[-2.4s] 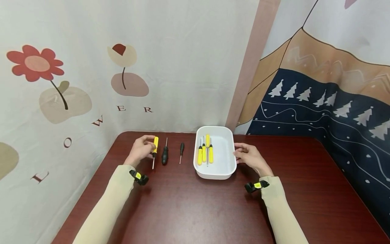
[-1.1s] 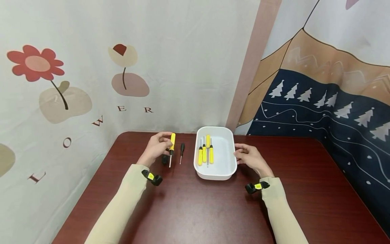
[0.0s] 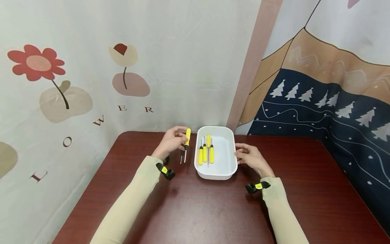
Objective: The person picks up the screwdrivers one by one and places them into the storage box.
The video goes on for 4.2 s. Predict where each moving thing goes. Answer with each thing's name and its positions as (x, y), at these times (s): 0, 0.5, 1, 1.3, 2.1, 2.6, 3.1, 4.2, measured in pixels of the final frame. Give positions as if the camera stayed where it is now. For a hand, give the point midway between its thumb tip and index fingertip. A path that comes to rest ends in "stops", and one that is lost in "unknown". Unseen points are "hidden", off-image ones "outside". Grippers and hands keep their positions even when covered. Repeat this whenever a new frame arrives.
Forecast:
yellow-handled screwdriver: (187, 143) (194, 143) (203, 140) (209, 139) (215, 142) (217, 143) (216, 147) hidden
left hand: (182, 134) (190, 133) (199, 132) (205, 132) (211, 135) (212, 139) (214, 139) (216, 139)

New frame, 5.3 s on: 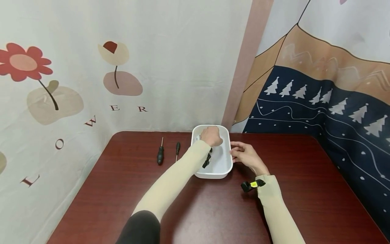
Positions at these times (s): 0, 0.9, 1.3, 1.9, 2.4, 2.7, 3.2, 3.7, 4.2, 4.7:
left hand: (213, 140) (212, 138) (206, 135) (187, 131) (171, 135) (162, 139) (155, 147) (157, 152) stops

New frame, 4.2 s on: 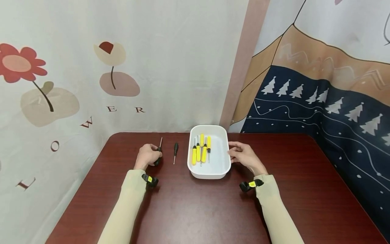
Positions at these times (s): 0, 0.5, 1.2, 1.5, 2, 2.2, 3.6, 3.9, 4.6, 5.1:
large black screwdriver: (159, 153) (160, 151) (164, 149) (167, 148) (172, 147) (174, 147) (193, 144) (197, 144) (203, 144) (207, 145)
left hand: (154, 152) (155, 150) (160, 147) (162, 146) (167, 146) (168, 145) (189, 142) (193, 143) (199, 143) (202, 144)

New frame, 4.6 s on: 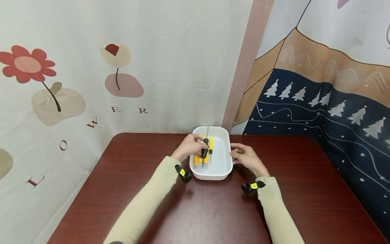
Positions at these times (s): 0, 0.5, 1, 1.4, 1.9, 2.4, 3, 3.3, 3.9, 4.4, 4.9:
large black screwdriver: (205, 145) (209, 146) (213, 148) (215, 151) (218, 151) (220, 152) (222, 155) stops
left hand: (201, 144) (205, 146) (208, 149) (211, 152) (213, 149) (216, 150) (218, 153) (218, 153) (219, 153) (219, 150) (219, 146)

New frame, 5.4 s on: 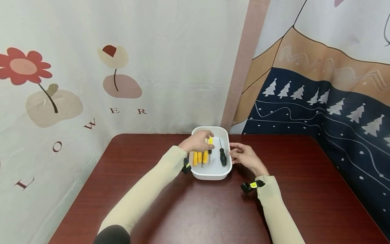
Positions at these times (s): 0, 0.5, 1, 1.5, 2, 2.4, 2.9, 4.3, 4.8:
small black screwdriver: (177, 154) (177, 154) (177, 154) (177, 154) (177, 154) (178, 153) (179, 153) (179, 146) (182, 142)
left hand: (208, 142) (199, 136) (188, 133) (178, 133) (175, 142) (174, 145) (175, 148) (176, 140) (179, 137)

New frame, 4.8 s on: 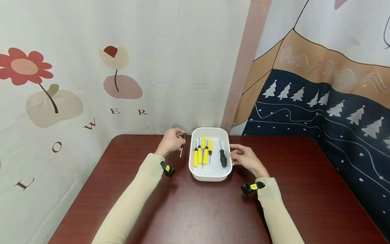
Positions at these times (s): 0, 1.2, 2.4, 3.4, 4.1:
small black screwdriver: (183, 144) (198, 139) (214, 145) (217, 154) (217, 155)
left hand: (180, 137) (196, 134) (209, 141) (214, 145) (216, 146)

